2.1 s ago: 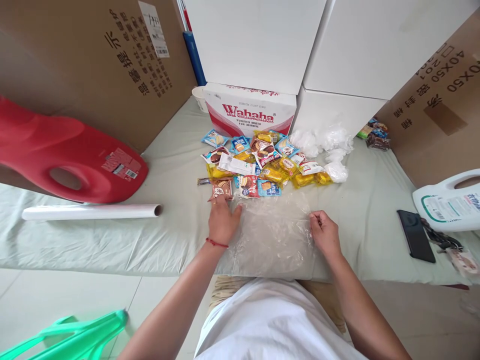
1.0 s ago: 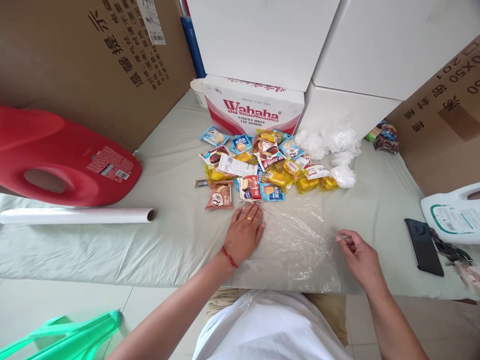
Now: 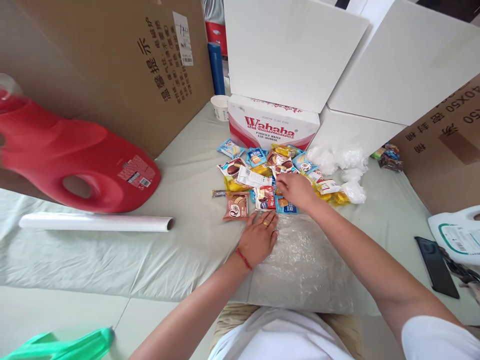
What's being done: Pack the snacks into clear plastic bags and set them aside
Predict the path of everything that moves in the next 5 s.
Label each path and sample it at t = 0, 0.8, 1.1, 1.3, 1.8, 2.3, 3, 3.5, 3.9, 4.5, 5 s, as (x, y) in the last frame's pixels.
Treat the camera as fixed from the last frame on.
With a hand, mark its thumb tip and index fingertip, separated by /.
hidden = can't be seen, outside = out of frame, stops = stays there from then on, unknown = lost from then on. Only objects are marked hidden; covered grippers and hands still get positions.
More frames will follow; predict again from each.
pink snack packet: hidden hidden hidden hidden hidden hidden (334, 237) (295, 256) (298, 254) stops
dark blue snack packet: hidden hidden hidden hidden (308, 180) (308, 180) (308, 180) (308, 180) (308, 180) (304, 180) (321, 188)
white snack packet with orange print: hidden (312, 177) (306, 182) (307, 182) (294, 135) (257, 161) stops
right hand: (278, 183)/(276, 185) (301, 192)/(301, 184) (314, 177)/(319, 170) (309, 180)/(311, 176) (323, 146)/(317, 148) (295, 177)/(290, 167) (332, 221)/(327, 223) (298, 250)/(296, 239) (300, 264)/(293, 246) (313, 185)/(303, 178) (322, 195)/(318, 180)

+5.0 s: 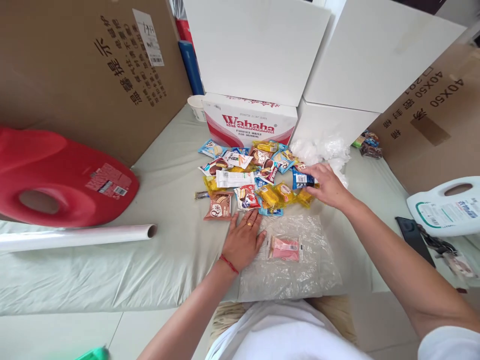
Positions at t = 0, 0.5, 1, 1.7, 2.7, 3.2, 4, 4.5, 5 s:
clear plastic wrap sheet: (289, 258) (289, 258) (289, 258) (289, 258) (285, 253) (282, 241) (280, 239) (281, 237) (288, 235)
dark blue snack packet: (303, 180) (292, 233) (277, 252) (283, 257) (286, 256) (288, 255) (286, 249) (284, 244) (287, 245)
left hand: (265, 231)/(264, 215) (265, 231)/(264, 215) (264, 231)/(262, 213) (258, 232)/(260, 214) (252, 272)/(257, 266) (250, 261)/(253, 264) (251, 242)/(248, 247) (240, 243)/(238, 244) (281, 261)/(294, 249)
right hand: (303, 186)/(299, 172) (293, 246)/(289, 228) (279, 264)/(271, 241) (287, 269)/(276, 243) (314, 292)/(306, 277) (318, 254)/(313, 258) (310, 237)/(310, 242) (282, 261)/(269, 251) (300, 247)/(286, 233)

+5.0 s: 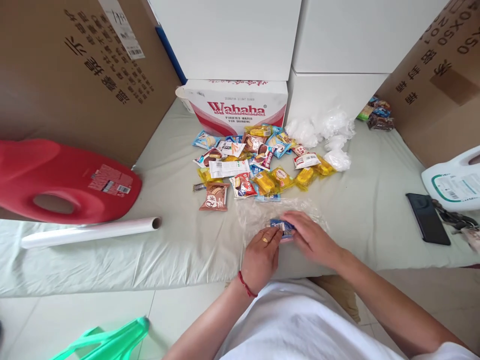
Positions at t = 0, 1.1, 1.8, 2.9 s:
clear plastic wrap sheet: (282, 219) (291, 229) (284, 232) (288, 231)
left hand: (277, 244)/(289, 232) (259, 234)/(262, 222) (240, 239)/(248, 244) (264, 239)/(266, 238)
right hand: (294, 230)/(279, 217) (295, 245)/(276, 244) (297, 241)/(277, 239) (287, 253)/(275, 238)

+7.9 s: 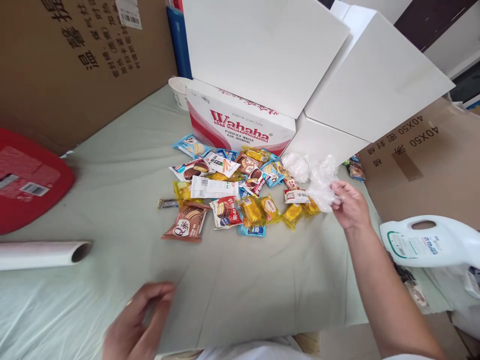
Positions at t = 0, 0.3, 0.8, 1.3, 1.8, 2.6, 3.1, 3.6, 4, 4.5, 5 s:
crumpled clear plastic wrap: (323, 192) (277, 230) (291, 257) (285, 250) (288, 254) (275, 252) (275, 252) (293, 268) (293, 263) (296, 261) (290, 286)
left hand: (183, 286)/(184, 285) (260, 252)/(248, 247) (272, 240)/(268, 245) (262, 228)/(265, 239) (271, 261)/(267, 246) (257, 253)/(252, 244) (260, 250)/(252, 242) (255, 250)/(255, 236) (255, 248)/(258, 238) (283, 260)/(280, 250) (287, 259)/(278, 239)
right hand: (332, 186)/(332, 187) (298, 228)/(300, 226) (304, 235)/(303, 236) (300, 238)/(299, 236) (310, 238)/(310, 239) (298, 244)/(299, 243) (301, 246)/(301, 244) (341, 260)/(342, 258) (266, 285)/(263, 266) (264, 291)/(252, 286) (292, 323)/(279, 319)

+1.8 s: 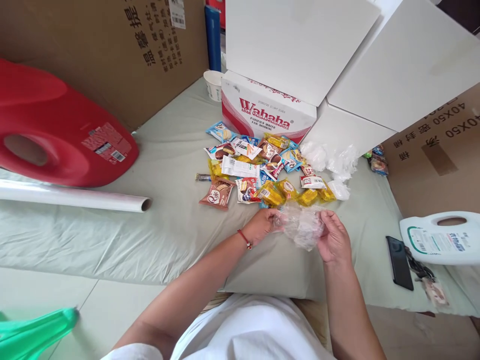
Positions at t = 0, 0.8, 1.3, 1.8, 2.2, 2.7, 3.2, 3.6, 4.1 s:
yellow wrapped snack cake: (271, 194) (271, 194) (271, 194) (271, 194) (271, 194) (271, 194) (271, 194) (272, 205) (274, 210)
crumpled clear plastic wrap: (301, 226) (289, 224) (289, 224) (305, 238) (305, 233) (308, 235) (301, 254) (290, 252) (284, 259)
left hand: (285, 231)/(282, 219) (273, 222)/(269, 215) (276, 220)/(270, 213) (272, 219)/(272, 209) (272, 217)/(275, 210) (296, 233)/(294, 225) (300, 229)/(293, 214) (279, 217)/(272, 229) (270, 233)/(271, 235)
right hand: (323, 213)/(323, 216) (311, 219)/(311, 221) (314, 221)/(313, 221) (351, 240)/(353, 241) (280, 250)/(278, 234) (278, 255)/(268, 250) (301, 284)/(290, 278) (313, 307)/(302, 301) (303, 253)/(299, 248)

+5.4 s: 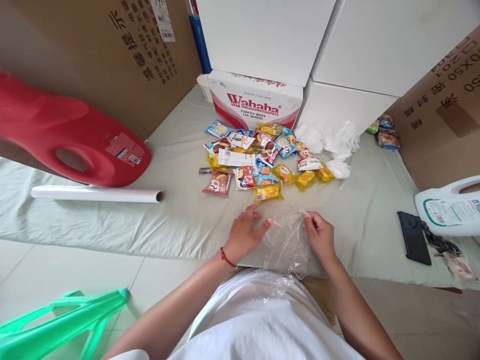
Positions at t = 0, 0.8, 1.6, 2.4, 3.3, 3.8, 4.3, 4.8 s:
crumpled clear plastic wrap: (286, 250) (284, 244) (281, 249) (278, 222) hidden hidden hidden hidden
left hand: (268, 219)/(262, 214) (256, 211)/(252, 220) (274, 217)/(269, 225) (288, 236)/(287, 233) (300, 246)/(304, 250) (262, 219)/(260, 221) (253, 219)/(252, 222) (270, 217)/(275, 212)
right hand: (305, 216)/(302, 219) (317, 210)/(311, 225) (284, 244)/(280, 214) (286, 231)/(280, 221) (305, 254)/(306, 262) unknown

